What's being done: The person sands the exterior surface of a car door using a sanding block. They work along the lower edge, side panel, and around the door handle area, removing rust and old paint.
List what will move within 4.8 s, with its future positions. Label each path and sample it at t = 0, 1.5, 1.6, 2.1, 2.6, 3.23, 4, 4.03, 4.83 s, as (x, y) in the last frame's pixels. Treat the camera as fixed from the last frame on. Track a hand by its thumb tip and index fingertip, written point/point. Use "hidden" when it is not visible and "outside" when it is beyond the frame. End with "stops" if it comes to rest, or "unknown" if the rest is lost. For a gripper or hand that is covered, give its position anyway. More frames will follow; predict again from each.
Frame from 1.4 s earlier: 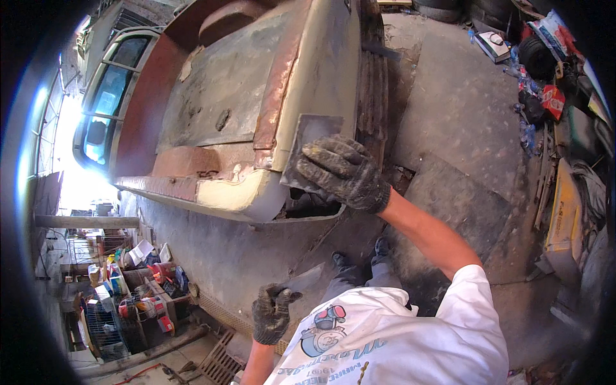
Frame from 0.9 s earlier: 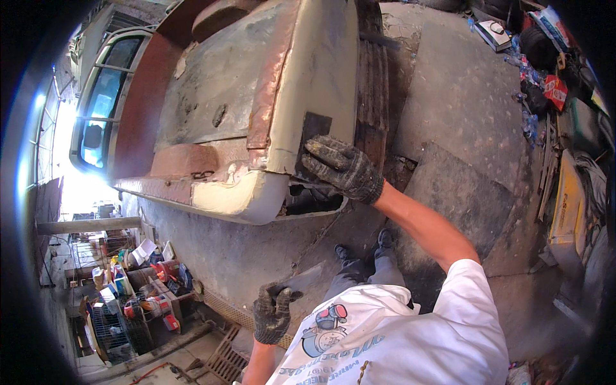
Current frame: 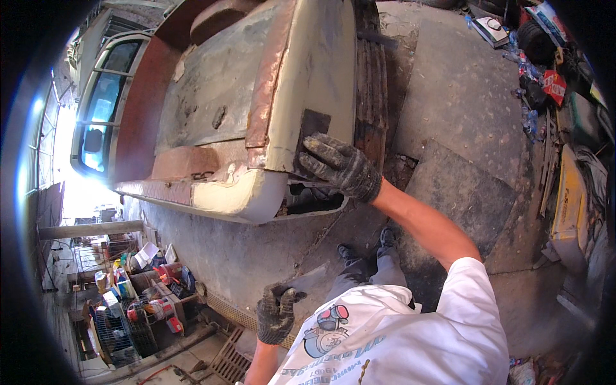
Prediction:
rectangular metal scraper blade: (311, 141) (311, 152) (314, 156) (310, 142) (314, 143) (301, 135) (310, 143) (311, 143) (351, 275)
metal spreader with filler residue: (306, 282) (308, 282) (309, 282) (306, 281) (304, 281) (309, 281) (302, 284) (302, 284) (299, 257)
left hand: (290, 292)/(288, 287) (294, 288)/(291, 285) (294, 289)/(292, 285) (292, 289)/(290, 286) (291, 291)/(288, 289) (293, 289)/(290, 286) (290, 293)/(288, 291) (290, 293)/(288, 290) (282, 261)/(284, 258)
right hand: (315, 174)/(301, 159) (313, 178)/(289, 161) (317, 184)/(293, 169) (318, 178)/(295, 169) (323, 176)/(305, 167) (316, 177)/(290, 167) (319, 183)/(300, 171) (320, 184)/(301, 172) (364, 279)/(361, 267)

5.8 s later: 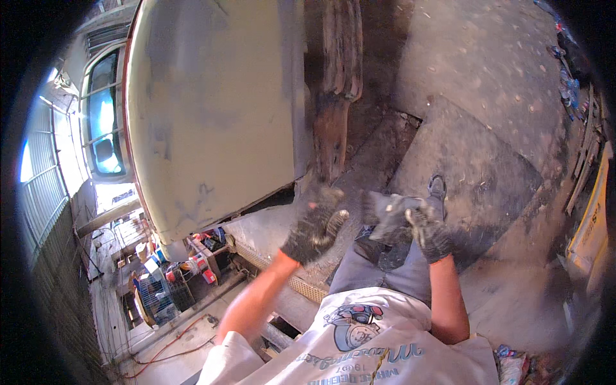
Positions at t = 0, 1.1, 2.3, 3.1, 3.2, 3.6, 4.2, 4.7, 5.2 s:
rectangular metal scraper blade: (399, 209) (386, 211) (302, 178) (300, 147) (301, 166) (322, 129) (295, 175) (295, 170) (295, 159)
metal spreader with filler residue: (385, 221) (350, 212) (250, 261) (262, 257) (262, 257) (270, 258) (275, 262) stops
left hand: (336, 217)/(331, 195) (326, 216)/(328, 205) (240, 269)/(241, 261) (251, 265)/(255, 257) (253, 265)/(256, 258) (258, 265)/(263, 262) (264, 266)/(269, 266) stops
right hand: (406, 220)/(405, 211) (394, 220)/(389, 206) (295, 171)/(297, 161) (303, 152)/(311, 148) (304, 152)/(309, 145) (323, 127)/(329, 118) (304, 192)/(297, 174) (306, 183)/(296, 166) (303, 170)/(294, 152)

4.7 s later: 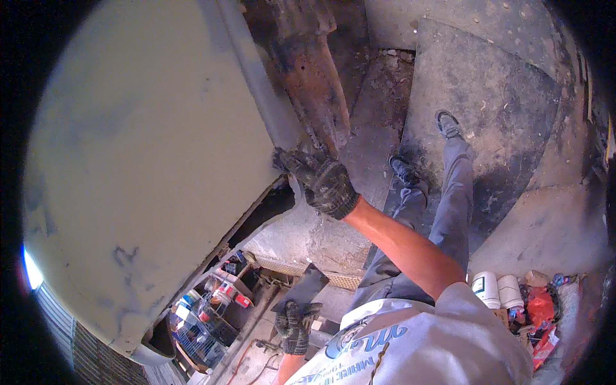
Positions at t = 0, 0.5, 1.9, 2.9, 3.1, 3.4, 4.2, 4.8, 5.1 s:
rectangular metal scraper blade: (280, 160) (273, 145) (259, 154) (255, 122) (254, 120) (256, 122) (264, 151) (203, 221) (189, 245)
right hand: (302, 172)/(279, 153) (291, 155)/(268, 135) (266, 171)/(263, 148) (264, 143)/(256, 113) (263, 137)/(258, 115) (262, 126)/(258, 110) (274, 162)/(268, 126) (223, 254)/(207, 221) (225, 264)/(207, 238)

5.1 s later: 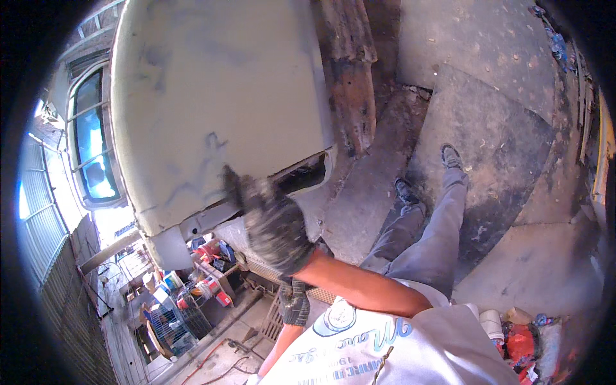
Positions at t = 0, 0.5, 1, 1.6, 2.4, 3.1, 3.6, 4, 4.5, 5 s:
rectangular metal scraper blade: (233, 186) (315, 152) (293, 158) (275, 167) (356, 181) (467, 152) (490, 167) (483, 142) (497, 136) (479, 124)
metal spreader with filler residue: (308, 268) (302, 269) (298, 259) (298, 257) (319, 221) (452, 168) (475, 183) (469, 160) (483, 153) (463, 146)
left hand: (296, 280)/(298, 272) (292, 277)/(298, 271) (288, 269)/(294, 262) (293, 264)/(299, 256) (315, 234)/(320, 233) (299, 169)/(295, 130) (294, 142)/(294, 102) (273, 202)/(271, 154) (287, 94)/(278, 56) (295, 160)/(289, 114)
right hand: (258, 212)/(253, 183) (315, 153)/(314, 147) (287, 159)/(297, 149) (266, 172)/(286, 155) (358, 187)/(374, 169) (470, 159)/(471, 147) (486, 183)/(492, 168) (486, 151)/(490, 137) (494, 149)/(495, 135) (486, 128)/(480, 123)

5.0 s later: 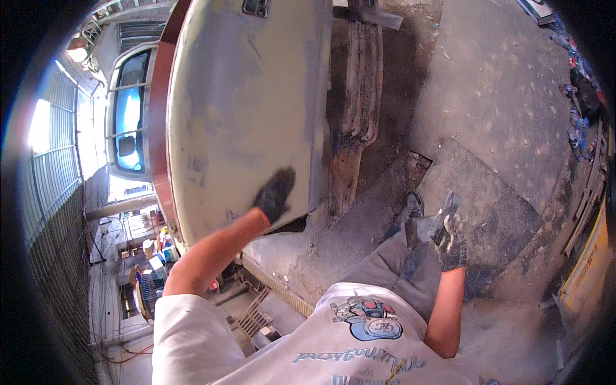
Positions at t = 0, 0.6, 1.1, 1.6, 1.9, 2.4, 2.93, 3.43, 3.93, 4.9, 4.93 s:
rectangular metal scraper blade: (446, 214) (443, 209) (397, 186) (328, 167) (310, 181) (320, 178) (294, 135) (265, 86) (296, 66) (290, 34) (288, 34)
metal spreader with filler residue: (424, 229) (422, 224) (372, 209) (281, 215) (286, 214) (248, 248) (250, 253) (256, 257) (259, 250) (271, 227) (272, 224)
left hand: (290, 206)/(293, 171) (293, 132)/(285, 97) (332, 225)/(329, 209) (277, 222)/(292, 231) (276, 212)/(286, 224) (233, 257)/(242, 248) (237, 262)/(245, 255) (245, 265)/(248, 259) (251, 262)/(254, 257) (255, 237)/(269, 242) (257, 235)/(271, 240)
right hand: (449, 219)/(448, 212) (432, 225)/(439, 211) (398, 198)/(398, 186) (326, 171)/(327, 167) (319, 191)/(324, 187) (315, 175)/(322, 173) (292, 132)/(304, 125) (268, 91)/(281, 85) (284, 65)/(284, 63) (294, 34)/(301, 32) (291, 32)/(298, 31)

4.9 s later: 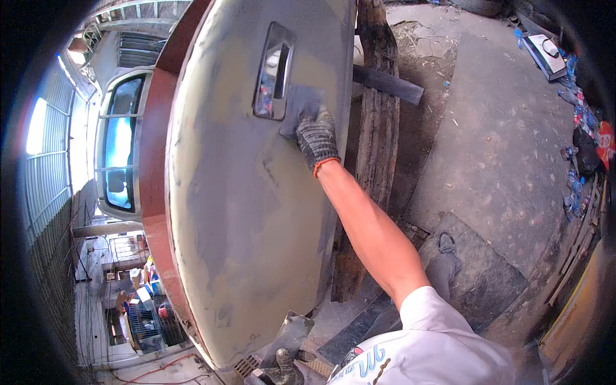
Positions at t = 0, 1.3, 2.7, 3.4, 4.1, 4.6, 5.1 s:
rectangular metal scraper blade: (300, 111) (295, 125) (293, 138) (336, 155) (330, 136) (335, 153) (340, 122)
metal spreader with filler residue: (289, 337) (300, 322) (310, 281) (296, 312) (277, 305) (287, 278) (311, 293)
left hand: (279, 353)/(287, 346) (292, 338)/(303, 344) (293, 300)/(304, 296) (279, 329)/(287, 328) (265, 323)/(277, 321) (276, 299)/(287, 306) (275, 321)/(268, 318)
right hand: (305, 111)/(311, 107) (286, 135)/(300, 129) (293, 145)/(296, 131) (324, 153)/(331, 147) (328, 130)/(333, 115) (337, 140)/(333, 142) (337, 114)/(334, 115)

